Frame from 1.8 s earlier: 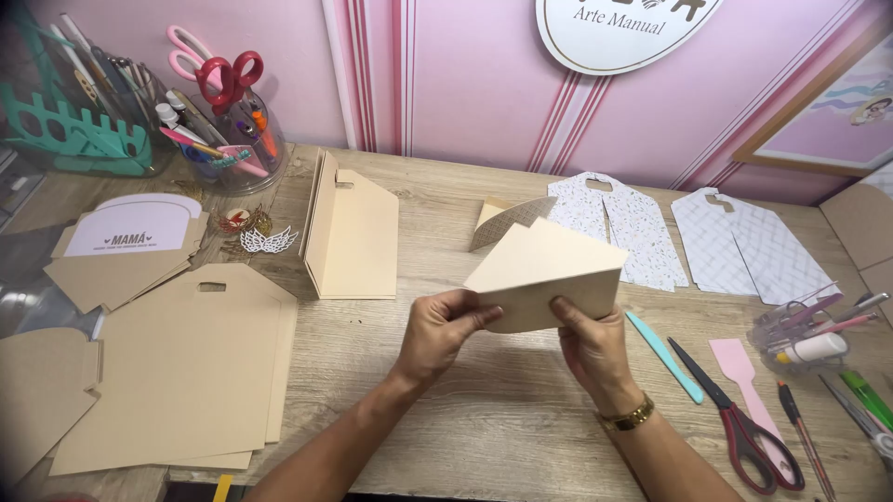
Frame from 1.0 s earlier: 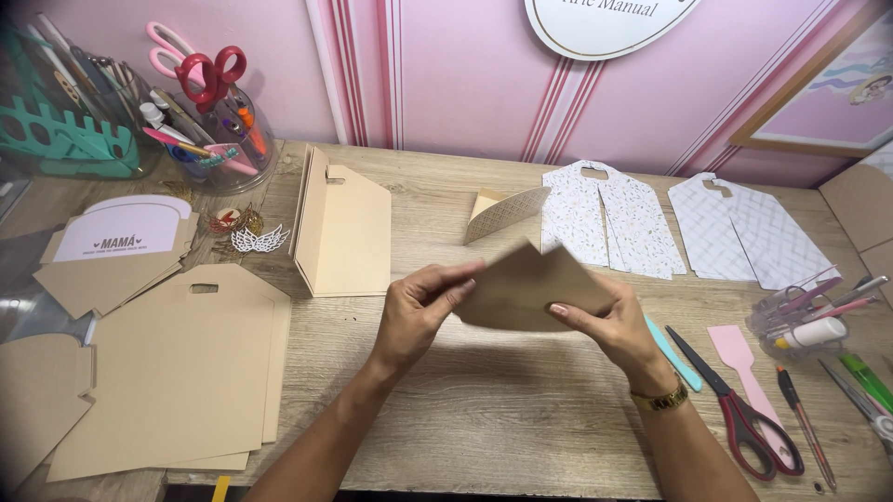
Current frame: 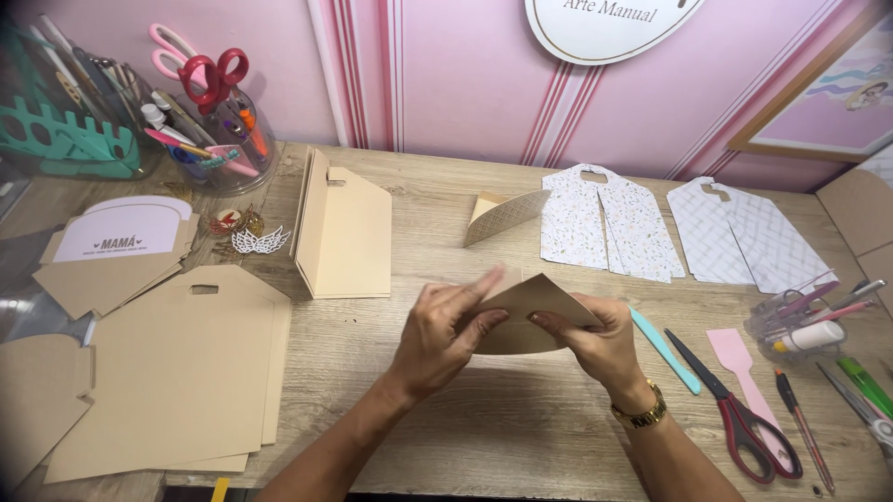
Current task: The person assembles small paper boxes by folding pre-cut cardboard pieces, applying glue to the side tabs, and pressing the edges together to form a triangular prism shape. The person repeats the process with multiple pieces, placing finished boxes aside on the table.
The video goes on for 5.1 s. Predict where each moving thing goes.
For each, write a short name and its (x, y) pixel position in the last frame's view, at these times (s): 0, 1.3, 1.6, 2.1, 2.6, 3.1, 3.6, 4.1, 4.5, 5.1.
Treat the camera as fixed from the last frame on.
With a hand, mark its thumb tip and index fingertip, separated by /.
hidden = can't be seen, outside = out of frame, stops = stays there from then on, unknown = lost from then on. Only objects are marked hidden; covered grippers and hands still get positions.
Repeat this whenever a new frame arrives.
tan fan-shaped cardboard piece with tabs: (530, 315) (525, 358) (525, 341) (521, 338) (538, 335) (533, 294) (493, 296) (498, 307) (506, 297) (490, 328)
left hand: (503, 320)/(499, 274) (489, 311)/(474, 256) (496, 322)/(500, 277) (498, 322)/(496, 312) (517, 313)/(516, 320) (496, 284)/(494, 281) (471, 346)/(493, 320) (475, 366)/(486, 358) (481, 321)/(477, 296) (468, 325)/(480, 298)
right hand: (526, 320)/(538, 317) (519, 353)/(526, 316) (535, 316)/(552, 289) (535, 311)/(559, 285) (540, 315)/(540, 306) (563, 292)/(561, 271) (553, 348)/(545, 319) (539, 341)/(538, 339) (532, 348)/(536, 343) (514, 372)/(520, 363)

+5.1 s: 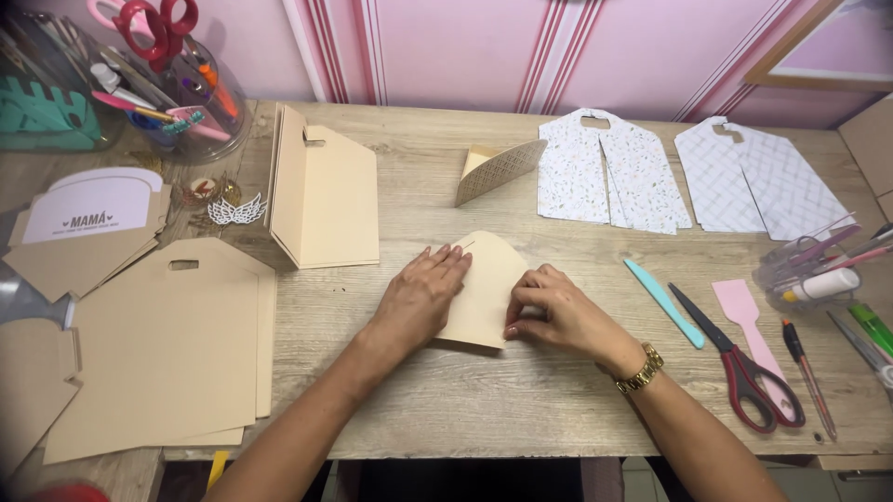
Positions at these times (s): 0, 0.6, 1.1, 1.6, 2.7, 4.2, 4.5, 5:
tan fan-shaped cardboard piece with tabs: (481, 290) (489, 276) (497, 278) (491, 283) (493, 284) (514, 299) (505, 290) (512, 279)
white glue bottle with yellow tip: (825, 284) (825, 284) (834, 282) (853, 285) (565, 299) (505, 232) (504, 231) (533, 222)
left hand: (459, 288)/(471, 259) (492, 350)/(502, 319) (503, 349)/(514, 331) (498, 334)/(494, 331) (467, 324)/(456, 316) (492, 324)/(491, 292) (467, 305)/(472, 267) (496, 318)/(509, 294)
right hand: (508, 334)/(513, 325) (613, 279)/(618, 261) (814, 281)/(858, 286) (833, 277)/(865, 289) (573, 299)/(564, 293) (523, 217)/(510, 225) (519, 219)/(510, 223) (550, 208)/(543, 215)

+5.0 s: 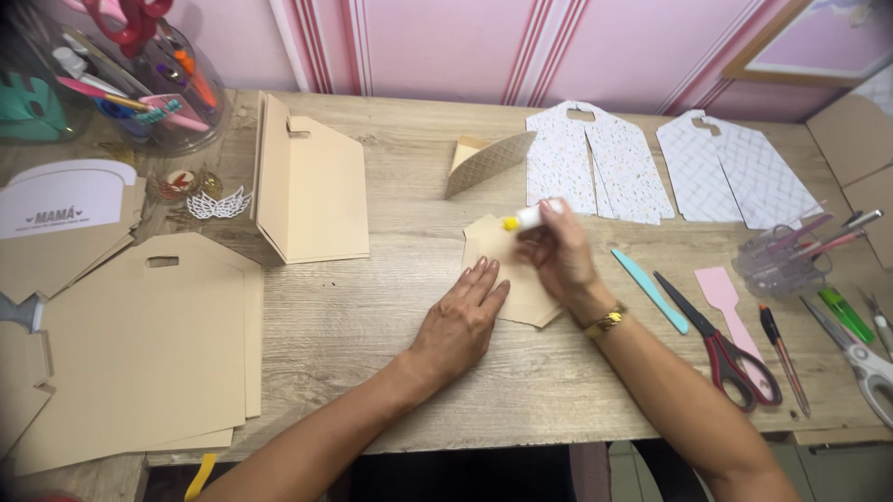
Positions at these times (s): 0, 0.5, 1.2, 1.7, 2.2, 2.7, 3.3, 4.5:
tan fan-shaped cardboard piece with tabs: (511, 273) (515, 275) (514, 270) (515, 270) (492, 281) (491, 273) (493, 271) (498, 291)
white glue bottle with yellow tip: (532, 216) (564, 316) (558, 318) (556, 317) (569, 256) (472, 302) (467, 304) (842, 263)
left hand: (495, 313)/(507, 289) (504, 320)/(498, 279) (501, 317)/(491, 296) (502, 318)/(492, 297) (509, 335)/(513, 319) (575, 384)/(518, 332) (574, 387)/(523, 350) (514, 366)/(516, 331)
right hand: (548, 202)/(540, 209) (559, 326)/(565, 310) (551, 324)/(557, 312) (550, 322)/(556, 311) (566, 255)/(564, 247) (456, 313)/(477, 308) (452, 315)/(477, 315) (830, 252)/(852, 264)

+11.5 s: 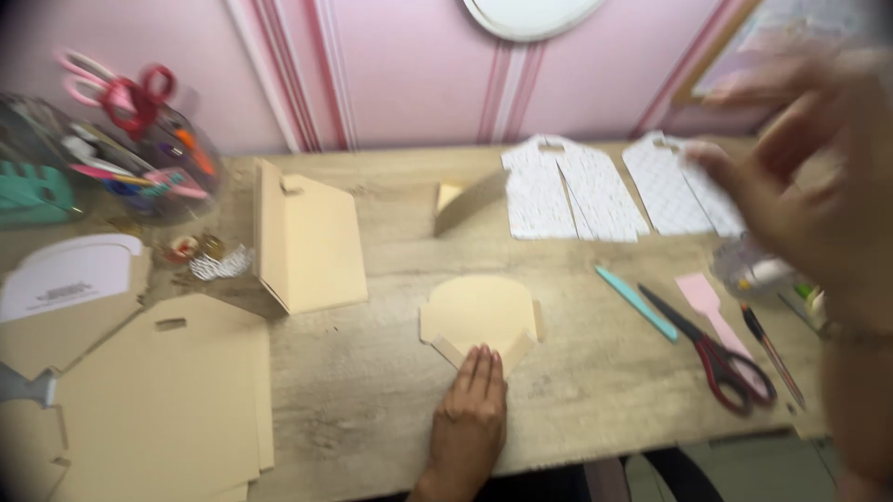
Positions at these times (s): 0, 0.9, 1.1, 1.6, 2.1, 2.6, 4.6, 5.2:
tan fan-shaped cardboard piece with tabs: (480, 318) (496, 328) (493, 321) (477, 297) (471, 306) (475, 301) (475, 292) (472, 289)
left hand: (494, 389)/(498, 355) (499, 393)/(501, 371) (479, 385)/(494, 373) (484, 357)/(491, 352) (497, 358)/(491, 362) (505, 353)/(500, 351) stops
right hand: (683, 150)/(744, 107) (561, 337)/(551, 327) (551, 347)/(553, 344) (521, 343)/(524, 349) (515, 363)/(499, 357) (520, 345)/(515, 316) (629, 86)/(745, 3) (513, 337)/(520, 336)

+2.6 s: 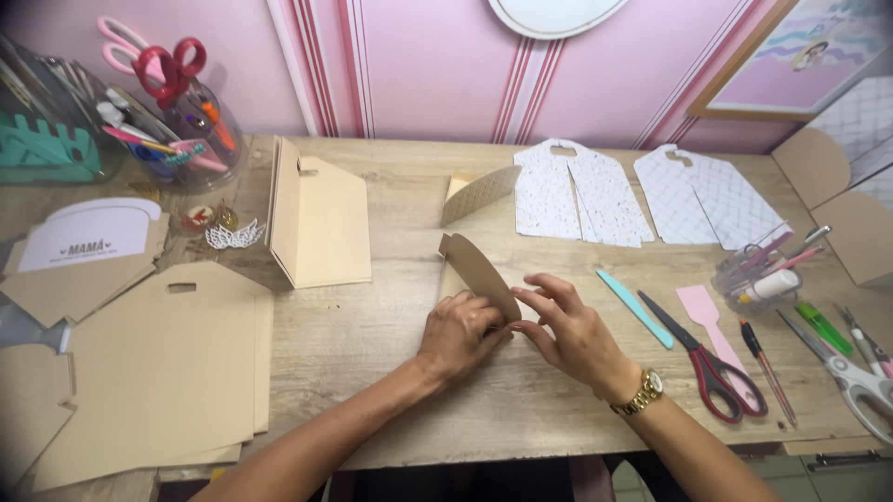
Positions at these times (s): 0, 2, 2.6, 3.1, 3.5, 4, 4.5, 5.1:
right hand: (518, 323)/(515, 294) (646, 71)/outside (512, 316)/(518, 315) (512, 315)/(522, 324) (514, 317)/(525, 325) (519, 316)/(518, 319) (530, 297)/(526, 304) (541, 298)/(523, 296)

